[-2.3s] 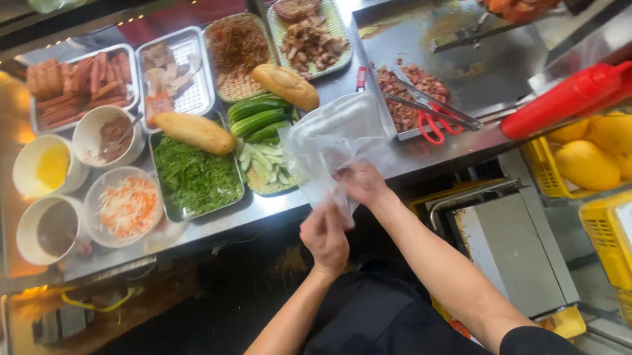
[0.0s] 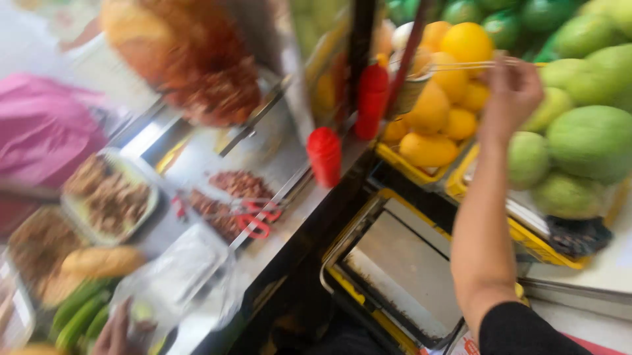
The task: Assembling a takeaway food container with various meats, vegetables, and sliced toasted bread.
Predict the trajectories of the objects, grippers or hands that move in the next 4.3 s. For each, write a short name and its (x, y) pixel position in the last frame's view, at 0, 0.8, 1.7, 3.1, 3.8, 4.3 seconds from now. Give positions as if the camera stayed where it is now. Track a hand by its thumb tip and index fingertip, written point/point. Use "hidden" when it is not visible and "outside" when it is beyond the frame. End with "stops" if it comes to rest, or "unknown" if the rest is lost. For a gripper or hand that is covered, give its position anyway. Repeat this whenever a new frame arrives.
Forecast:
white and orange paper sleeve: hidden hidden outside (232, 324) (330, 340) (346, 313)
orange-handled basting brush: hidden hidden outside hidden (489, 318) (520, 308)
steel sandwich press: (400, 271) (400, 271) (400, 271) (400, 271) (400, 271) (402, 258)
right hand: (495, 58)/(496, 64) (160, 240)/(159, 237) outside (231, 294)/(228, 288) (486, 321)/(484, 317) (513, 321)/(511, 310)

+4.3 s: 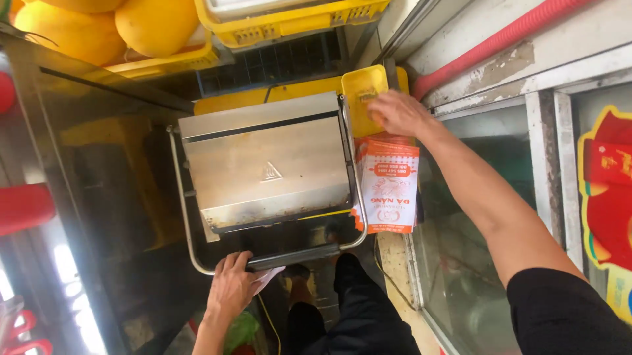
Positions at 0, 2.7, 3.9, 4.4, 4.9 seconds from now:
white and orange paper sleeve: (267, 278) (223, 141) (226, 298) (258, 284) (234, 279)
orange-handled basting brush: (372, 102) (309, 211) (367, 108) stops
steel sandwich press: (269, 173) (273, 95) (249, 166) (281, 166) (264, 165)
metal tongs: (6, 340) (6, 340) (6, 340) (88, 298) (323, 274)
left hand: (257, 286)/(259, 274) (199, 157)/(179, 149) (211, 314)/(208, 312) (241, 279)/(243, 261) (212, 280)/(199, 277)
right hand: (380, 117)/(370, 111) (311, 217)/(303, 205) outside (95, 351)/(103, 316) (331, 308)/(326, 294)

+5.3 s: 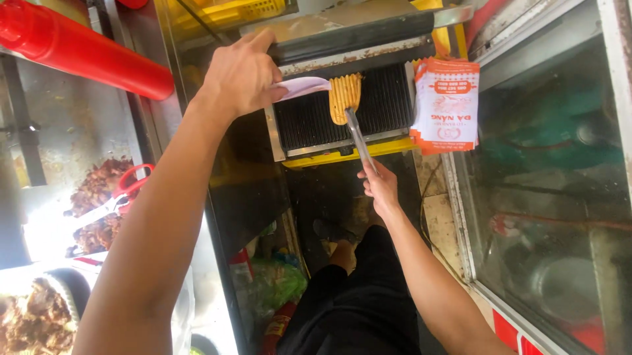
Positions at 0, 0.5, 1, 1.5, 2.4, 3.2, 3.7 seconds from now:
clear plastic bag with white foam box: (168, 301) (168, 301) (168, 301) (168, 301) (168, 301) (168, 301) (103, 289)
white and orange paper sleeve: (301, 88) (314, 139) (320, 189) (163, 147) outside (125, 321) (50, 319)
steel sandwich press: (346, 25) (336, 68) (338, 97) (311, 102) stops
metal tongs: (360, 143) (398, 202) (438, 227) (366, 169) (125, 208) (103, 190) (103, 190)
flattened toasted baguette: (345, 98) (361, 163) (378, 190) (290, 162) (137, 279) (247, 223) hidden
left hand: (281, 96)/(272, 89) (304, 139)/(289, 130) (314, 189)/(305, 185) (174, 171)/(177, 183) outside outside outside
right hand: (365, 161)/(361, 159) (418, 225)/(412, 215) (468, 249)/(453, 237) (406, 184)/(385, 171) (118, 232)/(120, 227) (106, 312)/(125, 310) (78, 334)/(83, 330)

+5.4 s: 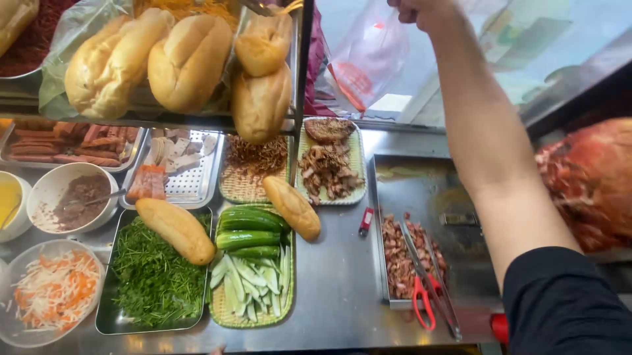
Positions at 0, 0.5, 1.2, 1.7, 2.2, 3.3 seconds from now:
clear plastic bag with white foam box: (367, 57) (354, 62) hidden hidden hidden hidden
right hand: (383, 9)/(386, 15) (352, 17)/(356, 9) (354, 36)/(349, 34) (482, 325)/(480, 324) outside outside

